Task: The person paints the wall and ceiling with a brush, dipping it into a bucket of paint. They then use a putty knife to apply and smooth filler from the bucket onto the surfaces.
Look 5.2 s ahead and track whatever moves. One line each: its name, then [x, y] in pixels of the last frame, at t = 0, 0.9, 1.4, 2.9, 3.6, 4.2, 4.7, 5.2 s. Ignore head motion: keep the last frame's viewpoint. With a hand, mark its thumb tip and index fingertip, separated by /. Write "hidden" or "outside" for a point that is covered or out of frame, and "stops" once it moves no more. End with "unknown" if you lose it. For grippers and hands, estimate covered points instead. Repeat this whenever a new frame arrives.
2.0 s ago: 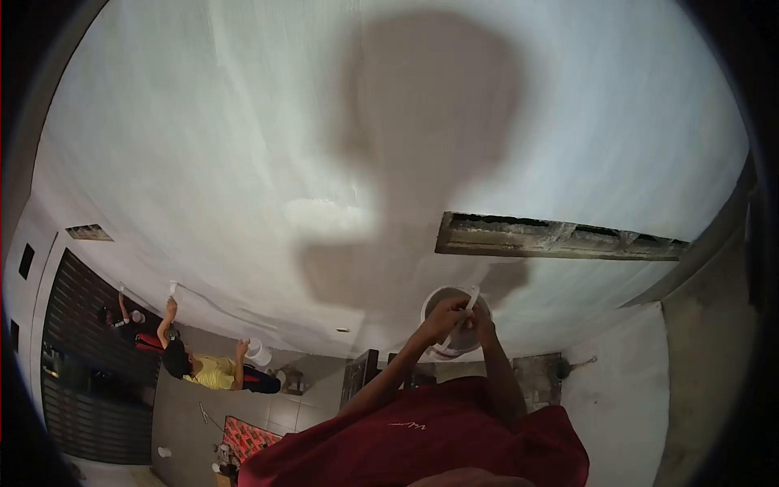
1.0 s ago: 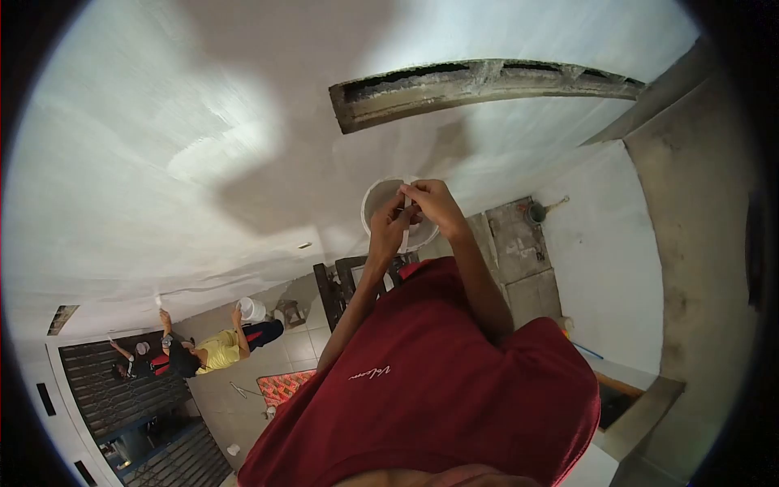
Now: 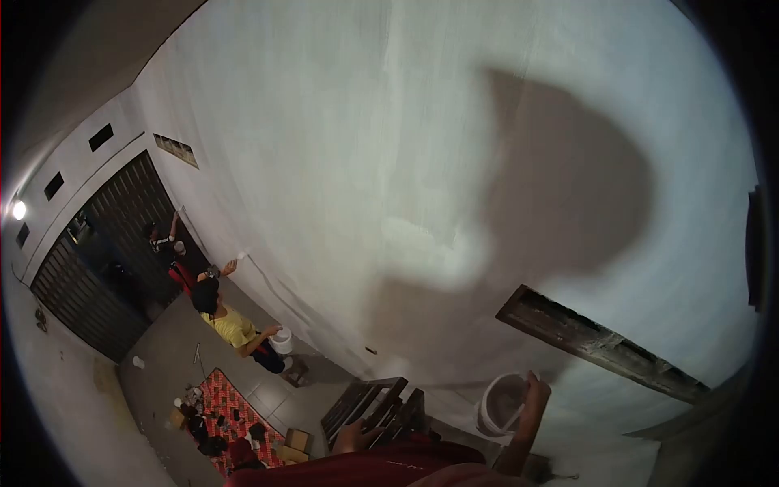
white plastic paint bucket: [504, 405] [339, 371] [356, 408] [340, 358] [336, 357] [356, 341] [354, 351] [362, 342]
left hand: [384, 429]/[366, 426] [369, 448]/[340, 444] [368, 448]/[348, 452] [377, 437]/[353, 445] [381, 429]/[357, 438] [387, 390]/[376, 390] [401, 370]/[393, 369] [389, 376]/[384, 374]
right hand: [531, 374]/[529, 379] [344, 360]/[348, 360] [349, 398]/[355, 394] [365, 367]/[374, 368] [364, 367]/[372, 371] [359, 372]/[368, 372] [366, 368]/[374, 371] [362, 350]/[367, 355]

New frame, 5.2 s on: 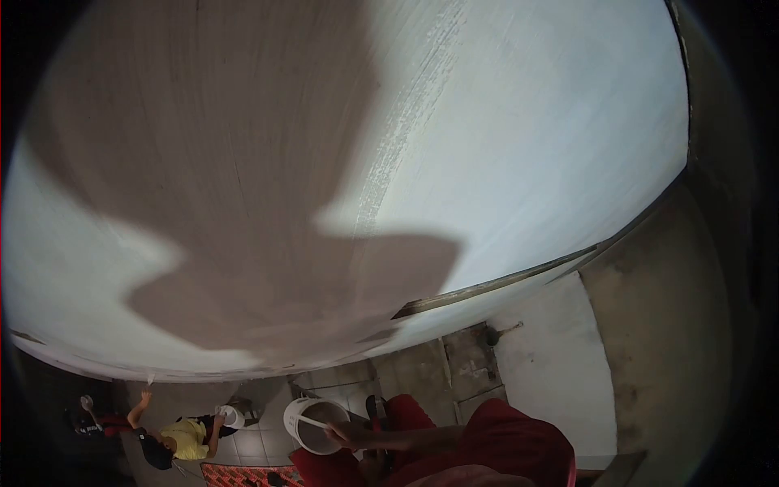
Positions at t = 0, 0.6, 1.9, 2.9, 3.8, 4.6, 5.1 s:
white plastic paint bucket: [318, 426] [331, 392] [359, 449] [343, 470] [349, 474] [342, 470] [344, 445]
wide paintbrush with red-tipped handle: hidden hidden [357, 445] [343, 470] [343, 476] [351, 467] [348, 445]
left hand: [359, 430]/[352, 429] [365, 431]/[360, 430] [355, 425]/[346, 423] [316, 443]/[318, 434] [344, 485]/[331, 477] [345, 485]/[344, 478] [296, 456]/[284, 439]
right hand: [326, 433]/[330, 430] [334, 413]/[342, 415] [388, 427]/[381, 436] [362, 444]/[358, 451] [363, 459]/[354, 460] [385, 438]/[386, 425] [387, 432]/[383, 424]

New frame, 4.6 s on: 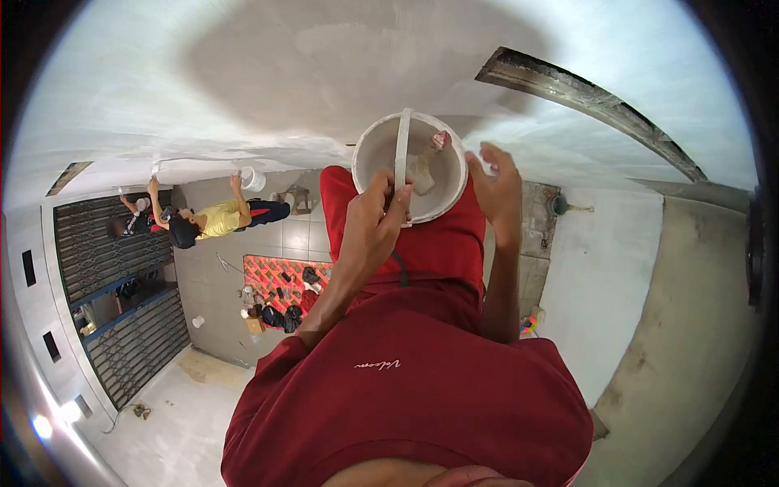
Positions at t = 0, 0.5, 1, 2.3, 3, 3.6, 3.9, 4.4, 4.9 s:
wide paintbrush with red-tipped handle: [424, 166] [420, 165] [416, 172] [449, 161] [438, 164] [429, 167] [450, 183] hidden hidden
left hand: [405, 189]/[407, 184] [352, 164]/[345, 145] [359, 151]/[361, 154] [370, 159]/[357, 143] [377, 159]/[364, 138] [376, 158]/[362, 141] [374, 166]/[356, 144] [374, 159]/[361, 138] [375, 163]/[362, 143]
right hand: [473, 155]/[476, 147] [471, 163]/[468, 158] [429, 163]/[427, 156] [485, 182]/[487, 194] [416, 164]/[418, 166] [459, 173]/[460, 164] [484, 217]/[485, 189] unknown

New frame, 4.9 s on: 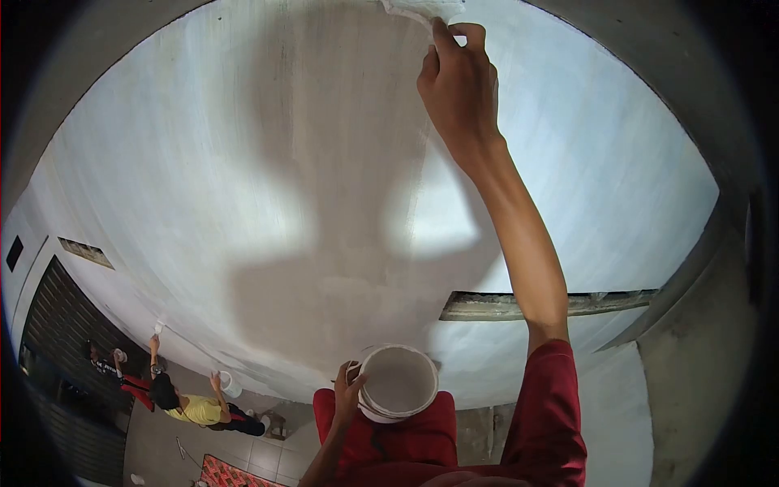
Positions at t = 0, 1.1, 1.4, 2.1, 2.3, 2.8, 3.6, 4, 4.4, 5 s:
wide paintbrush with red-tipped handle: [414, 10] [435, 11] [422, 56] [393, 154] [400, 84] [396, 66] [393, 89] [392, 110] [391, 128] [399, 367]
right hand: [436, 53]/[437, 30] [457, 20]/[439, 18] outside [410, 155]/[402, 149] [416, 82]/[409, 76] [412, 95]/[403, 88] [422, 108]/[405, 101] [430, 18]/[416, 13] [414, 156]/[409, 154] [406, 368]/[405, 365]

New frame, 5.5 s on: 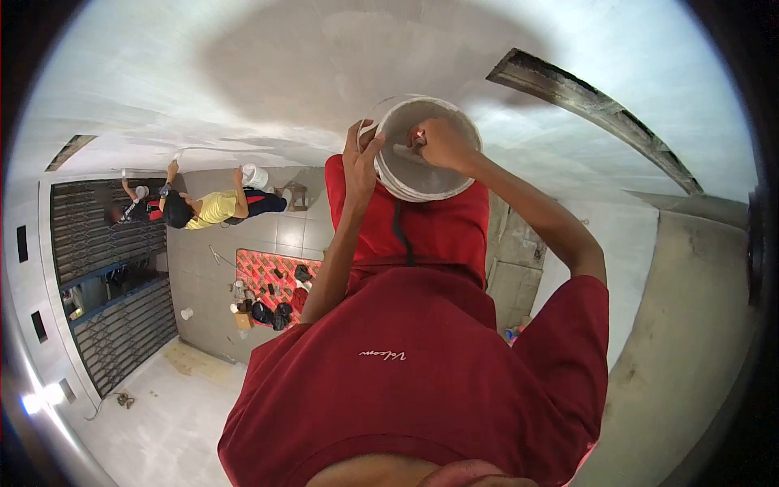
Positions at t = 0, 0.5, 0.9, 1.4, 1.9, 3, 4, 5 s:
wide paintbrush with red-tipped handle: [414, 147] [419, 150] [458, 140] [472, 141] [489, 137] hidden hidden hidden
right hand: [422, 148]/[413, 143] [428, 152]/[421, 148] [497, 132]/[493, 128] [520, 156]/[522, 149] [541, 155]/[538, 155] unknown

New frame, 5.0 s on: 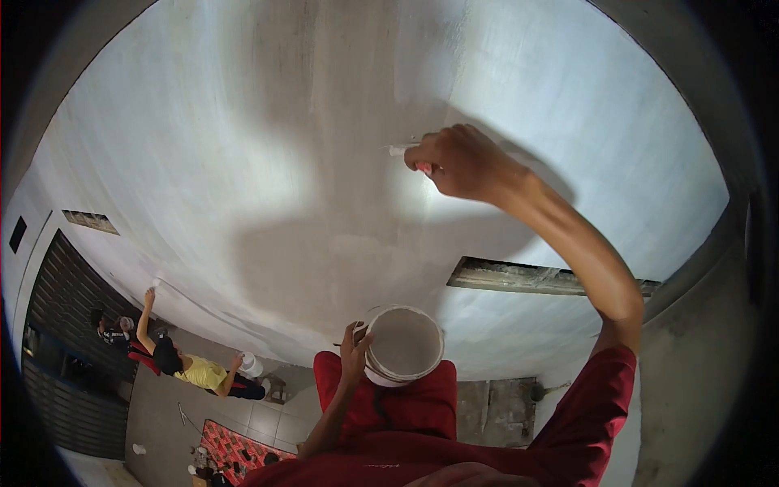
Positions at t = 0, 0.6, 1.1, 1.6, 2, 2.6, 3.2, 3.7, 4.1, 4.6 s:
wide paintbrush with red-tipped handle: [408, 153] [436, 71] [495, 28] [435, 195] [453, 45] [404, 156] [401, 229] [406, 340] [390, 331] [413, 329]
right hand: [436, 160]/[428, 162] [442, 109]/[438, 105] [502, 31]/[487, 28] [448, 189]/[440, 191] [464, 49]/[460, 51] [425, 169]/[415, 167] [409, 262]/[408, 253] [412, 342]/[410, 339] [400, 334]/[393, 331] [429, 322]/[428, 320]

